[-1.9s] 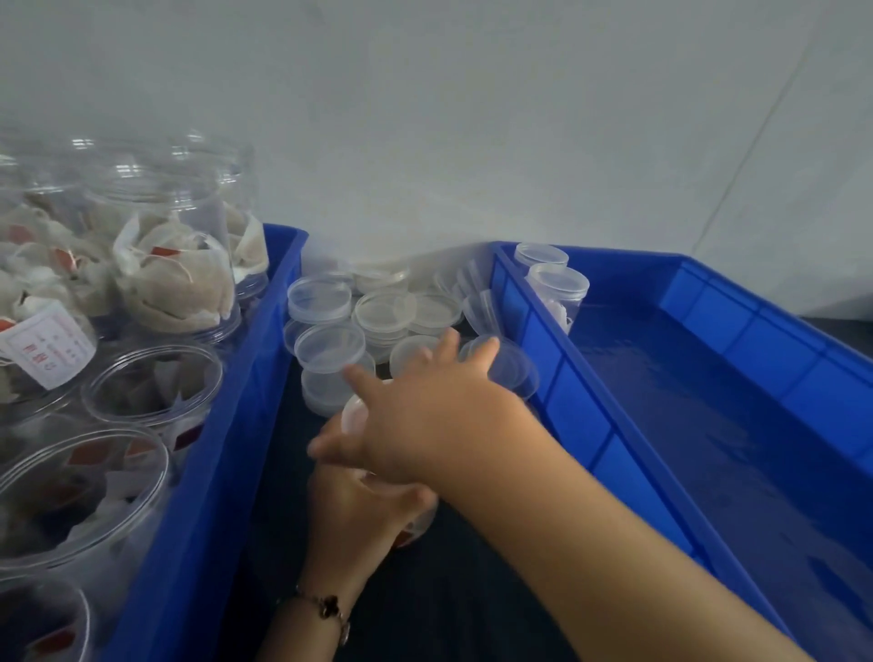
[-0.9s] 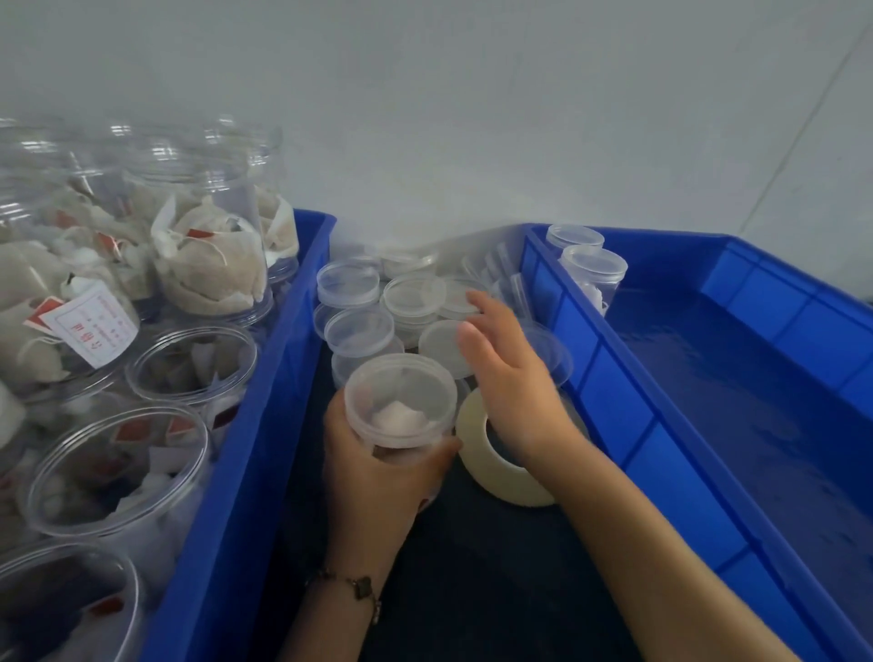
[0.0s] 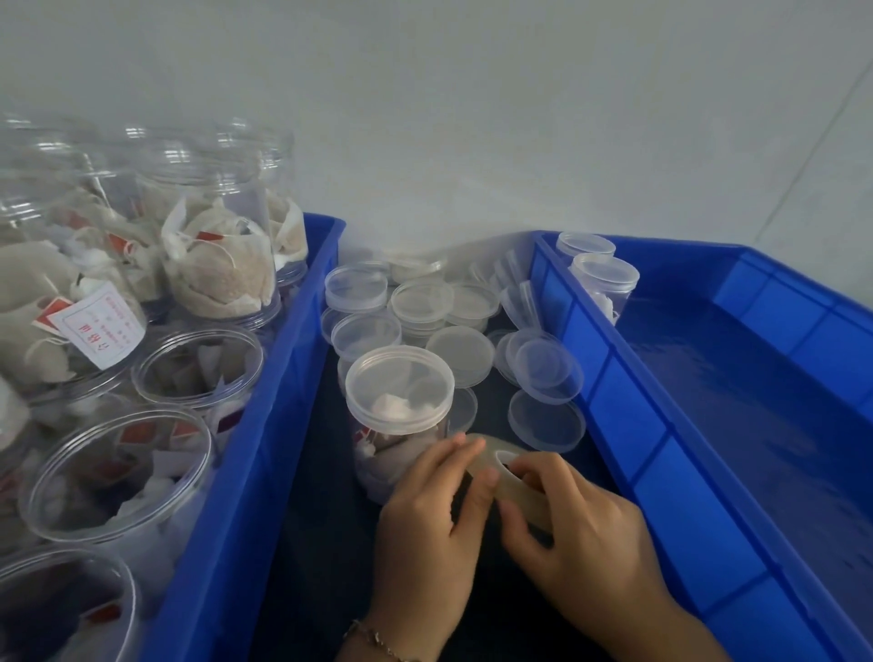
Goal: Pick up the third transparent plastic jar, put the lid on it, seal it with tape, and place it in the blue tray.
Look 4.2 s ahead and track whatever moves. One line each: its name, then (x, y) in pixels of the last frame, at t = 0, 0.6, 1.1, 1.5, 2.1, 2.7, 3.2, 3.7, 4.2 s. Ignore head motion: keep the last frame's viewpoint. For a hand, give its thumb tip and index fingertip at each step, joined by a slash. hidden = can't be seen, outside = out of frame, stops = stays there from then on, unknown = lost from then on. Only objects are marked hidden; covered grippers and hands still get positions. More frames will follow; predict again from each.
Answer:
clear plastic jar of tea bags: (398, 437) (398, 437) (398, 437) (398, 437) (398, 437) (386, 438) (385, 443) (410, 474) (428, 485)
translucent round plastic lid: (400, 386) (400, 386) (400, 386) (400, 386) (400, 386) (386, 383) (386, 387) (401, 388) (428, 396)
roll of yellowish clear tape: (518, 478) (503, 509) (540, 440) (513, 393) (505, 395) (491, 393) (485, 388) (484, 367) (475, 383)
left hand: (505, 468)/(490, 432) (429, 453)/(430, 442) (382, 447)/(382, 448) (356, 439)/(360, 441) (358, 435)/(360, 440) (335, 406)/(299, 373) (444, 438)/(353, 373) (403, 430)/(395, 392) (433, 443)/(433, 395)
right hand: (493, 501)/(500, 473) (487, 584)/(488, 443) (489, 456)/(539, 363) (484, 421)/(521, 339) (473, 408)/(513, 352) (468, 406)/(501, 334) (456, 414)/(495, 334) (502, 372)/(502, 349) (487, 380)/(489, 368)

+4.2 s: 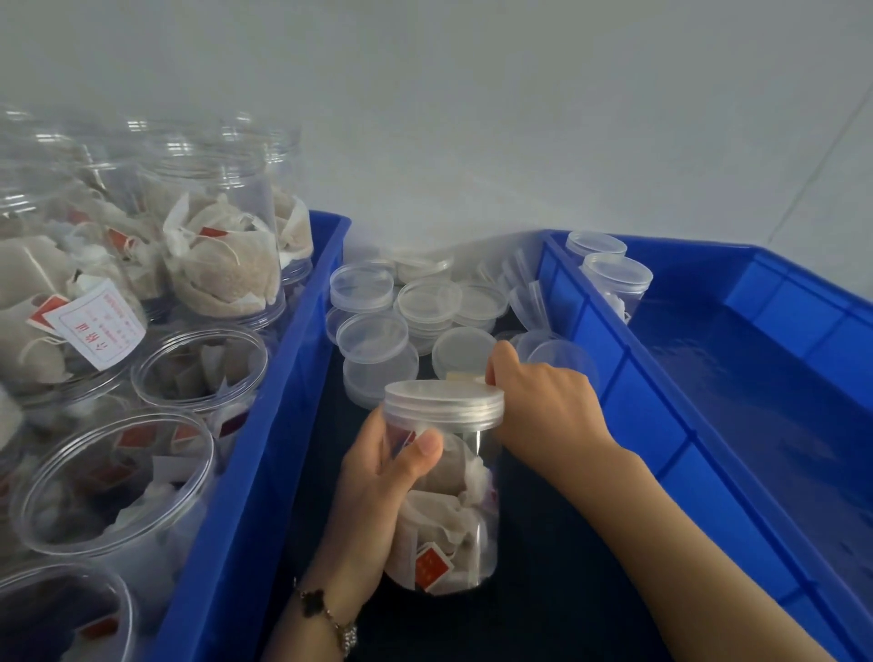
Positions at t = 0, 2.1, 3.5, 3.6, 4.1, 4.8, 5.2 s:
clear plastic jar of tea bags: (442, 494) (434, 510) (439, 524) (457, 517) (423, 475) (399, 457) (399, 455)
translucent round plastic lid: (442, 400) (430, 423) (425, 407) (452, 419) (430, 404) (399, 394) (400, 404)
roll of yellowish clear tape: (488, 386) hidden hidden hidden (509, 394) (487, 432) (542, 434)
left hand: (449, 451)/(445, 399) (380, 406)/(395, 411) (406, 424)/(482, 422) (459, 483)/(494, 422) (432, 453)/(371, 355) (416, 444)/(380, 355) (453, 430)/(419, 318)
right hand: (498, 382)/(500, 370) (489, 426)/(471, 430) (501, 413)/(526, 439) (518, 453)/(526, 454) (487, 437)/(490, 352) (448, 431)/(427, 377) (455, 460)/(471, 359)

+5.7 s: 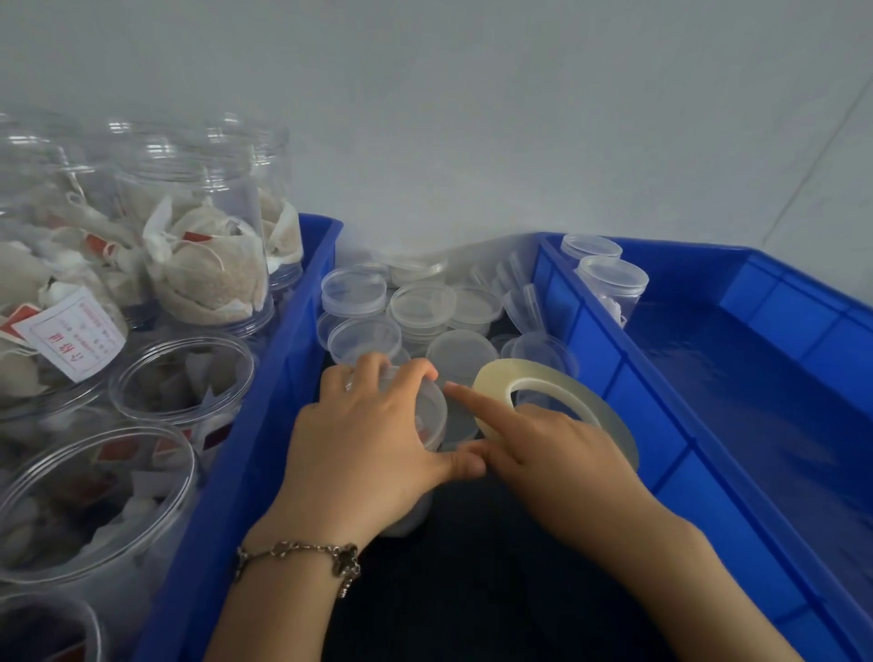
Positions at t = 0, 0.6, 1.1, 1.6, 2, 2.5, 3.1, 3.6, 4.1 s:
clear plastic jar of tea bags: (393, 461) (392, 459) (392, 458) (392, 451) (394, 454) (387, 445) (411, 413) (587, 255) (678, 297)
translucent round plastic lid: (393, 407) (388, 402) (387, 399) (386, 396) (391, 404) (382, 395) (409, 356) (592, 214) (682, 254)
roll of yellowish clear tape: (554, 423) (571, 407) (537, 390) (531, 391) (554, 341) (530, 412) (521, 456) stops
left hand: (491, 455)/(440, 354) (482, 443)/(448, 356) (450, 416)/(432, 353) (441, 404)/(423, 342) (450, 423)/(432, 360) (444, 400)/(426, 353) (480, 365)/(426, 281) (568, 197)/(531, 172) (642, 316)/(648, 244)
right hand: (473, 456)/(439, 369) (473, 455)/(445, 387) (447, 414)/(429, 378) (447, 400)/(447, 389) (480, 306)/(476, 323) (454, 409)/(478, 363) (382, 507)/(414, 354) (527, 258)/(614, 203) (640, 301)/(736, 244)

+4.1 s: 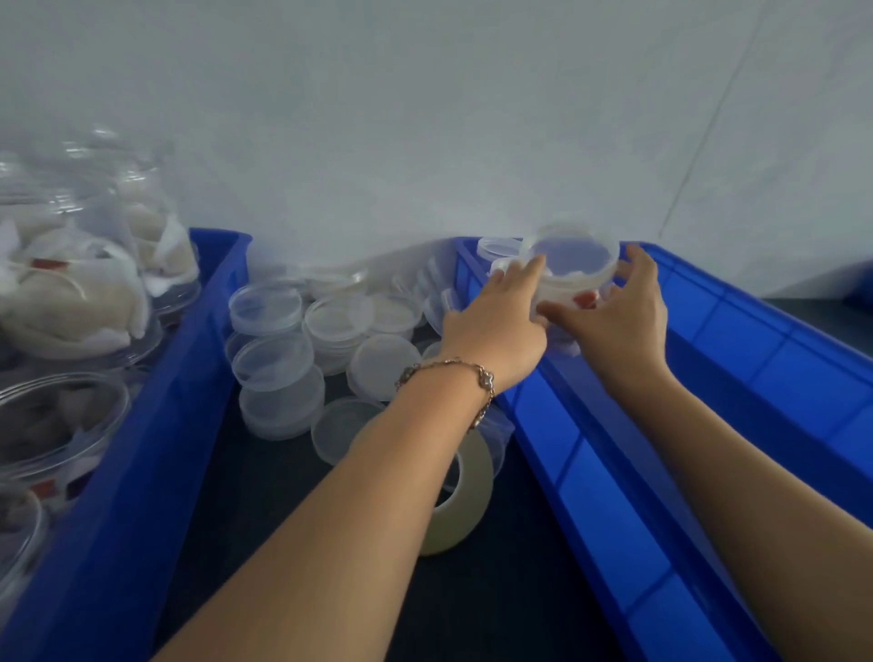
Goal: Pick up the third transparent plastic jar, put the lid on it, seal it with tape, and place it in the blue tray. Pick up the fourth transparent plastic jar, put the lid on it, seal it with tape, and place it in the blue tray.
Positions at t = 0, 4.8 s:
clear plastic jar of tea bags: (570, 293) (519, 338)
translucent round plastic lid: (570, 254) (523, 308)
clear plastic jar of tea bags: (61, 280) (247, 351)
right hand: (536, 299)/(616, 242) (283, 407)/(268, 326)

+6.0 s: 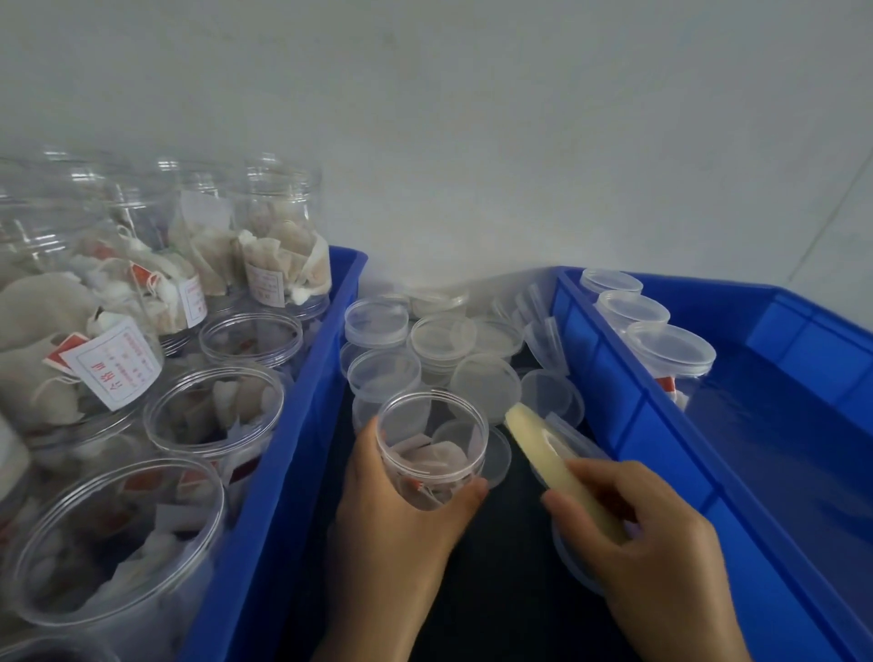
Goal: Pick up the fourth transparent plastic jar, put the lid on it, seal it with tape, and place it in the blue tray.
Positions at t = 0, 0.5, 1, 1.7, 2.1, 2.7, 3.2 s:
roll of yellowish clear tape: (570, 480) (556, 480) (560, 482) (558, 575) stops
translucent round plastic lid: (576, 440) (576, 440) (576, 440) (576, 440) (564, 458) (437, 399) (404, 427)
left hand: (497, 483)/(398, 401) (471, 449)/(485, 411) (467, 451)/(469, 433) (509, 497)/(368, 380) (499, 501)/(364, 389) (493, 483)/(408, 410) (466, 490)/(407, 415)
right hand: (552, 516)/(549, 464) (509, 535)/(525, 474) (519, 534)/(523, 485) (485, 627)/(493, 632) (546, 454)/(540, 450) (413, 420)/(397, 333) (389, 474)/(356, 395)

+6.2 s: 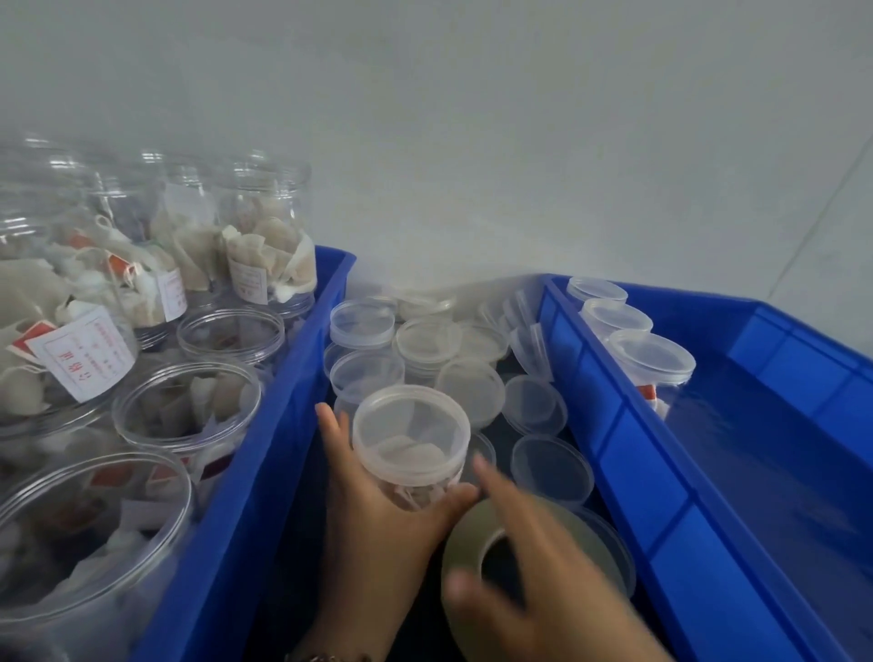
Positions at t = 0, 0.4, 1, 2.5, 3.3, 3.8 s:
roll of yellowish clear tape: (532, 580) (531, 575) (543, 514) (540, 473) (524, 466) (519, 464)

